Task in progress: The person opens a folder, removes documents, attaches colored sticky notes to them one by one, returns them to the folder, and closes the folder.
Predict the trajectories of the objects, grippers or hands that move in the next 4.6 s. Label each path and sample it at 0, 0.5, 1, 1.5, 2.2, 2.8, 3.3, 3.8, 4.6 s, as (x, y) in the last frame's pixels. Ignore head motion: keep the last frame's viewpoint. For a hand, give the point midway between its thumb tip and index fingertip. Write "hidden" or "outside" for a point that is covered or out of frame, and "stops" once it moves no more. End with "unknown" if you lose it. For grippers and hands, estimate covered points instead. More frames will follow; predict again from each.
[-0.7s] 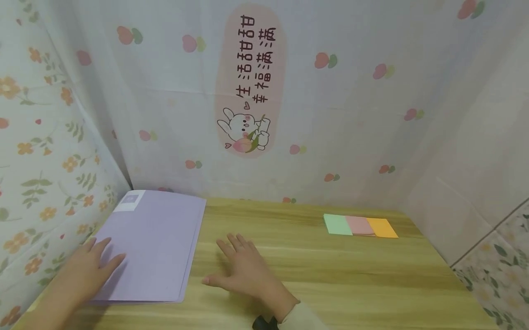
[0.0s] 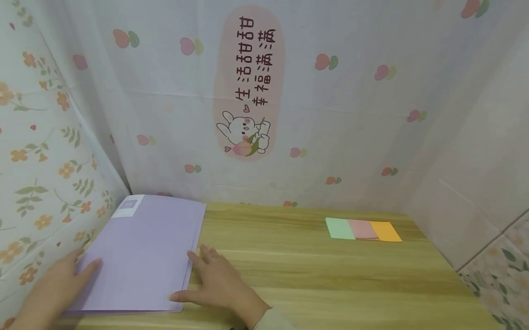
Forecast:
purple folder: (145, 250) (144, 250) (148, 252) (168, 254) (214, 253) (250, 251) (265, 251) stops
left hand: (90, 257) (97, 253) (103, 255) (129, 257) (181, 256) (220, 257) (236, 259) (245, 264) (269, 286)
right hand: (182, 275) (166, 290) (172, 293) (195, 297) (242, 294) (286, 290) (303, 290) (307, 288) (313, 282)

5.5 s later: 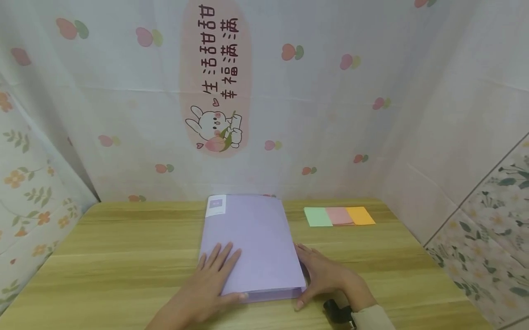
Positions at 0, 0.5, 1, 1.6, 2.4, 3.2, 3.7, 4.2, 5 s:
purple folder: (249, 242) (250, 239) (250, 238) (249, 235) (229, 229) (198, 234) (194, 243) (193, 245) (192, 248)
left hand: (246, 273) (242, 268) (253, 264) (252, 259) (215, 249) (194, 259) (167, 257) (155, 269) (148, 280)

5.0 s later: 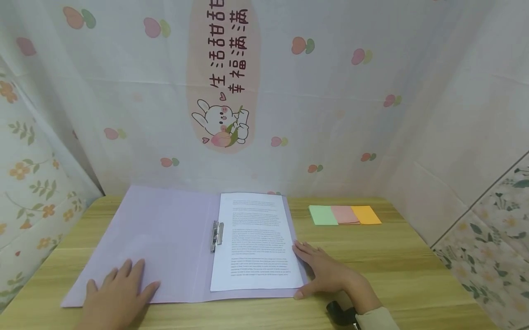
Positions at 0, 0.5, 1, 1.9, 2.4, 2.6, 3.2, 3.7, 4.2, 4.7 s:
left hand: (153, 275) (158, 270) (191, 253) (216, 264) (219, 268) (219, 268) (216, 240) (219, 229) (220, 237) (220, 255)

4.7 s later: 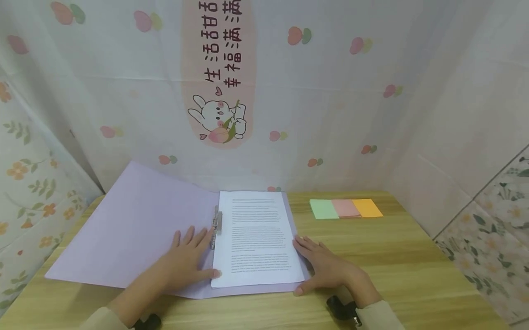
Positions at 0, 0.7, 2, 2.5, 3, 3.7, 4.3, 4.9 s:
purple folder: (193, 232) (193, 239) (192, 239) (193, 239) (193, 239) (193, 238) (188, 239) (183, 240)
left hand: (220, 251) (219, 270) (223, 274) (224, 275) (224, 273) (220, 271) (216, 275) (209, 281)

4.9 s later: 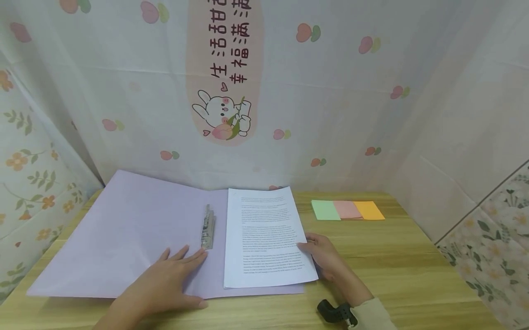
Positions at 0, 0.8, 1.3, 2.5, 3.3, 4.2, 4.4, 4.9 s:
purple folder: (185, 237) (150, 240) (130, 241) (102, 237) stops
stack of printed white documents: (266, 237) (265, 239) (266, 239) (265, 242) (263, 254) stops
left hand: (210, 279) (170, 284) (147, 283) (115, 279) (204, 271) (233, 265) unknown
right hand: (302, 241) (302, 242) (301, 242) (301, 250) (297, 262) (316, 226) (325, 214) (328, 214)

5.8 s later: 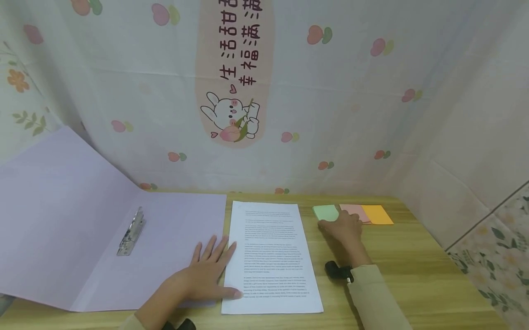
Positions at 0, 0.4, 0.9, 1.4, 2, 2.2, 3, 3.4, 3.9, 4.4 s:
green sticky note pad: (326, 213) (326, 215) (323, 216) (324, 213) (320, 215) (318, 213) (285, 213) (283, 216) (281, 219) (278, 221)
right hand: (334, 218) (334, 220) (332, 222) (332, 219) (327, 218) (323, 216) (286, 219) (280, 219) (290, 210) (288, 214)

